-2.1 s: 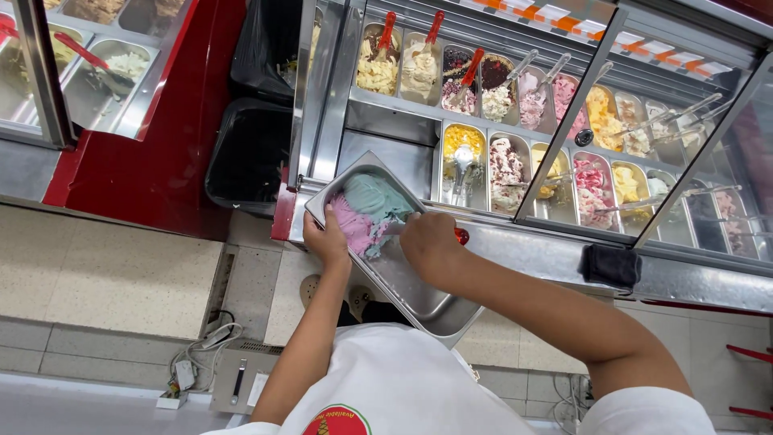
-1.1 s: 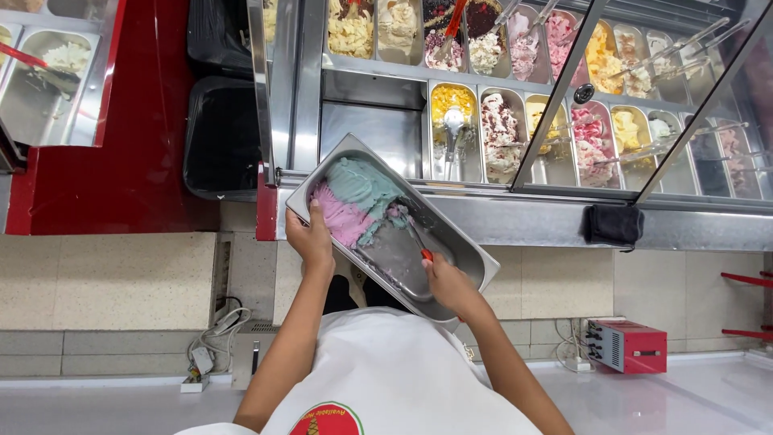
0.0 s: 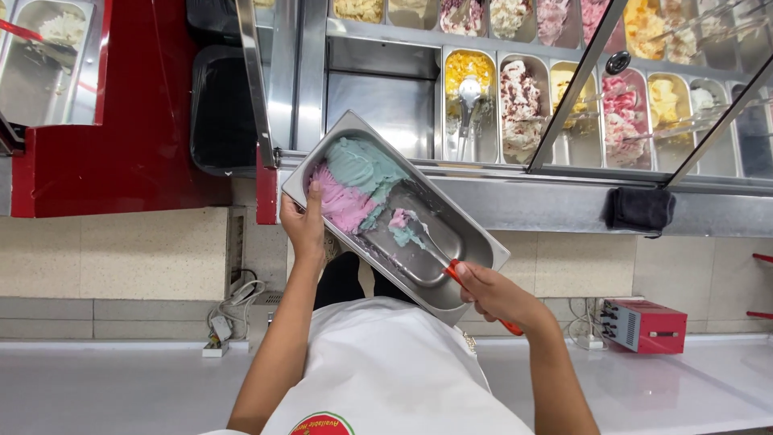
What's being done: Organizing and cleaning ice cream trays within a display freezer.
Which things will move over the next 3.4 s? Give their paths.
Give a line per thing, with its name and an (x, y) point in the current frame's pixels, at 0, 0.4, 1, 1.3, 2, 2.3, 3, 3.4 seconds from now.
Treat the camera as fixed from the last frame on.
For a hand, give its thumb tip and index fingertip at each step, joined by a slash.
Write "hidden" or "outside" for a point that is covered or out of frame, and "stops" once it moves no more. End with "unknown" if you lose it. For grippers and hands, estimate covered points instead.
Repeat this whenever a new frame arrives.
steel tray of pink and teal ice cream: (393, 215) (393, 213) (394, 216) (389, 219) (395, 214) (394, 221) (308, 242) (28, 282)
red-handled spatula with pink and teal smears: (452, 266) (446, 278) (462, 244) (426, 223) (407, 172) (365, 183) (287, 203) outside
left hand: (319, 184)/(306, 179) (315, 182)/(303, 178) (313, 184)/(305, 181) (314, 184)/(307, 185) (316, 184)/(307, 182) (314, 186)/(309, 190) (178, 269)/(195, 249) outside
right hand: (460, 264)/(450, 280) (450, 267)/(434, 282) (475, 247)/(460, 251) (440, 238)/(431, 213) (386, 193)/(388, 189) (334, 190)/(292, 167) (401, 204)/(421, 210) (102, 218)/(135, 213)

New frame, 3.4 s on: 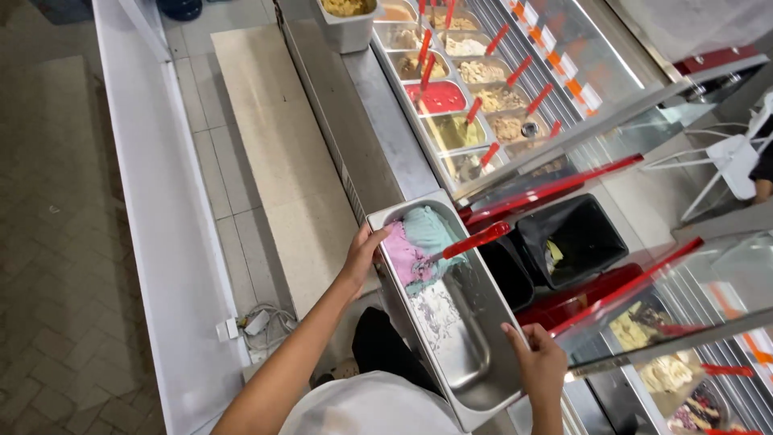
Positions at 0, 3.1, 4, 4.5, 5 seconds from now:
steel tray of pink and teal ice cream: (449, 304) (397, 200) (363, 109) (364, 108) (350, 102)
red-handled spatula with pink and teal smears: (461, 247) (410, 193) (368, 100) (368, 97) (351, 83)
steel tray of chocolate and caramel ice cream: (347, 17) outside outside outside outside
left hand: (386, 230)/(393, 229) outside outside outside (286, 51)/(286, 58)
right hand: (509, 328)/(516, 343) (411, 183)/(401, 197) (373, 70)/(369, 81) (376, 72)/(369, 83) (381, 111)/(373, 108)

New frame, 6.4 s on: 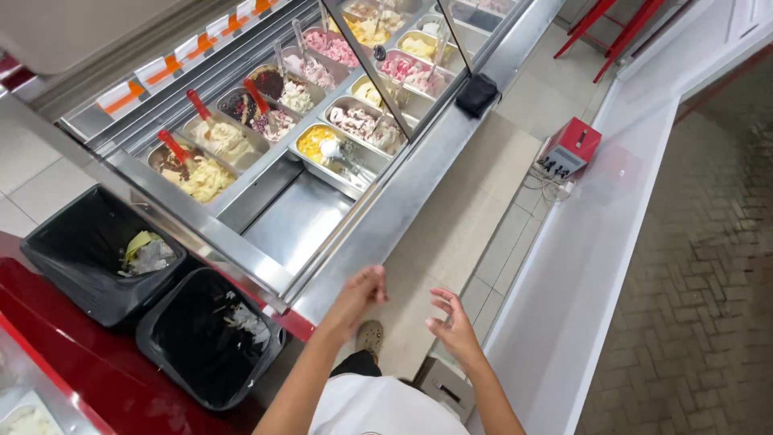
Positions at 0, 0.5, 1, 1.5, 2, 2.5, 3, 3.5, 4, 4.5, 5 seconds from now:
steel tray of yellow-topped white ice cream: (337, 158) (337, 158) (337, 158) (337, 158) (337, 158) (337, 158) (337, 158) (346, 156) (337, 158) (314, 132) (377, 170)
clear-handled steel spatula with white smears: (345, 162) (345, 162) (345, 162) (345, 162) (345, 162) (345, 162) (345, 162) (345, 162) (339, 161) (316, 133) (383, 175)
clear-handled spatula with berry-swirl smears: (382, 124) (382, 124) (382, 124) (387, 111) (393, 109) (389, 106) (389, 106) (383, 108) stops
sliding glass freezer door with black knob: (429, 36) (429, 36) (421, 8) outside stops
left hand: (380, 268)/(384, 283) (345, 179)/(346, 174) (343, 145)/(343, 143) (319, 164)/(319, 162) (319, 162)/(318, 159) (320, 169)/(319, 166) (316, 163)/(315, 162) (355, 177)/(343, 193) (332, 181)/(329, 177) (301, 164)/(300, 161) (392, 201)/(384, 203)
right hand: (431, 326)/(433, 292) (404, 134)/(395, 131) (413, 119)/(405, 110) (380, 101)/(380, 104) (390, 97)/(390, 102) (389, 100)/(392, 106) (387, 100)/(391, 105) (382, 101)/(386, 105) (379, 108)/(367, 106) (357, 126)/(352, 135) (407, 182)/(387, 166)

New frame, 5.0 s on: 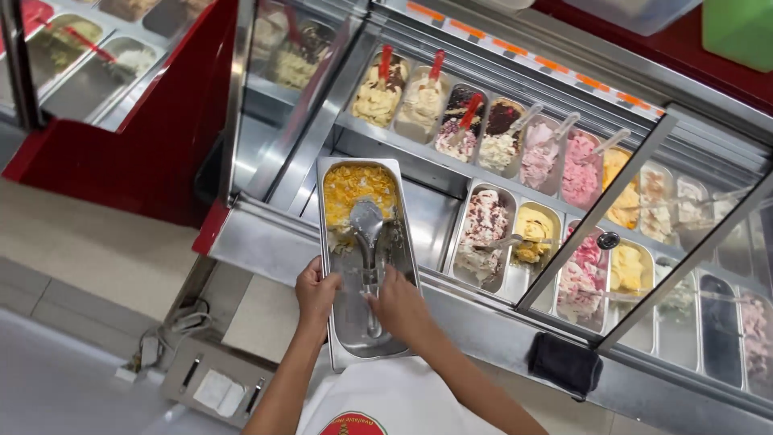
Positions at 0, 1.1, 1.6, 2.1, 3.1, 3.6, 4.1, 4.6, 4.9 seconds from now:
steel tray of yellow-topped white ice cream: (368, 257) (329, 311) (348, 305) (340, 306) (339, 300) (342, 299) (348, 294) stops
clear-handled steel spatula with white smears: (370, 266) (376, 329) (350, 344) (379, 349) (372, 346) (357, 345) (351, 344) (365, 312) (386, 345)
left hand: (339, 285)/(336, 277) (267, 266)/(270, 273) (287, 212)/(288, 213) (283, 208)/(287, 219) (273, 205)/(288, 222) (275, 205)/(288, 224) (285, 201)/(293, 219) stops
right hand: (370, 297)/(387, 269) (397, 356)/(394, 324) (362, 367)/(364, 333) (382, 385)/(398, 360) (390, 384)/(392, 348) (372, 383)/(375, 350) (356, 366)/(368, 341) (375, 326)/(374, 316) (409, 358)/(405, 344)

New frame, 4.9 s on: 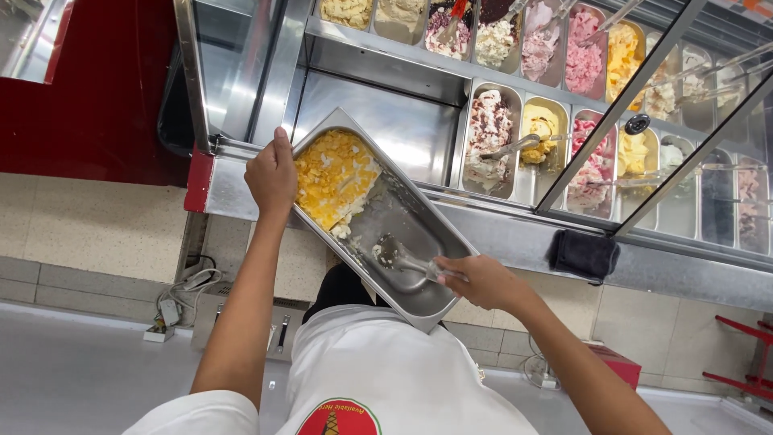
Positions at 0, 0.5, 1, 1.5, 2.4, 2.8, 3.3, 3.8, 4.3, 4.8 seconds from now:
clear-handled steel spatula with white smears: (423, 267) (396, 255) (439, 268) (419, 254) (406, 257) (413, 226) (405, 207) (408, 199) (412, 253) (400, 224)
right hand: (448, 276)/(440, 262) (403, 273)/(400, 259) (455, 280)/(448, 266) (433, 269)/(433, 257) (413, 275)/(417, 259) (422, 243)/(423, 224) (403, 211)/(427, 227) (415, 201)/(429, 207) (427, 276)/(427, 257) (414, 246)/(414, 221)

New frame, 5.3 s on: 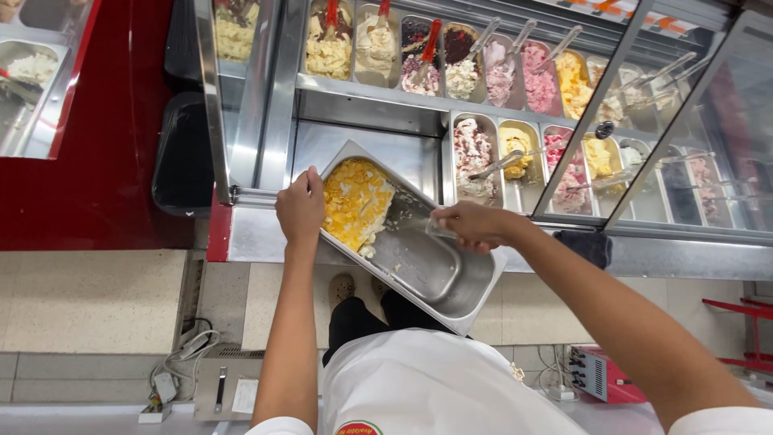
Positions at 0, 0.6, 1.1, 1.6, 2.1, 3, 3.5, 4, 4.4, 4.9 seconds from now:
clear-handled steel spatula with white smears: (435, 227) (443, 257) (437, 231) (434, 237) (447, 281) (411, 255) (454, 260) (451, 252) (438, 273) (439, 267)
right hand: (446, 218)/(434, 220) (457, 275)/(451, 253) (461, 249)/(442, 225) (442, 248)/(431, 230) (466, 295)/(459, 278) (415, 291)/(422, 257) (476, 285)/(471, 261) (466, 265)/(462, 251) (456, 286)/(447, 271) (466, 280)/(456, 266)

